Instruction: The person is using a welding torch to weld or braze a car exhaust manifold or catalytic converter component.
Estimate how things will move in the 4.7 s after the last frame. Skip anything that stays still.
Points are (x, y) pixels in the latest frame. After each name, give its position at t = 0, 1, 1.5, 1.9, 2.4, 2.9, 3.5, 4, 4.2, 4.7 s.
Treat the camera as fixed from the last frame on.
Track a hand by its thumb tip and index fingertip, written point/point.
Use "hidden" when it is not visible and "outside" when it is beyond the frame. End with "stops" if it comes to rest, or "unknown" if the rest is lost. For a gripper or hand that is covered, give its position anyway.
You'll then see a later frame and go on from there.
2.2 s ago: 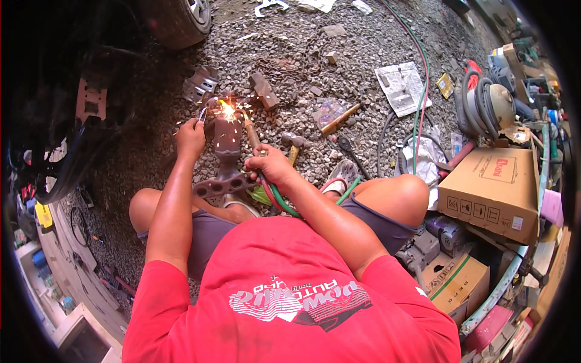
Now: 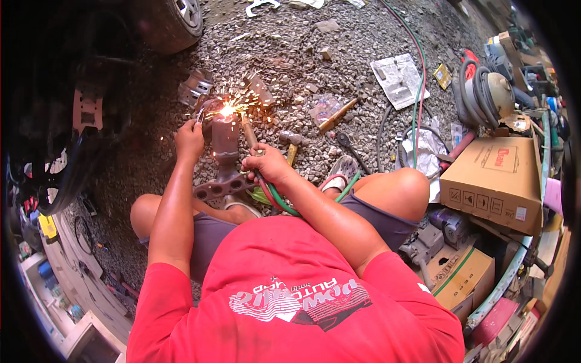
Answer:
left hand: (198, 122)/(198, 122) (199, 123)/(198, 123) (199, 123)/(198, 122) (199, 123)/(198, 123) (199, 122)/(199, 122) (200, 121)/(200, 121) (201, 125)/(200, 129) (198, 128)/(200, 138) (199, 127)/(201, 135) (199, 126)/(200, 133)

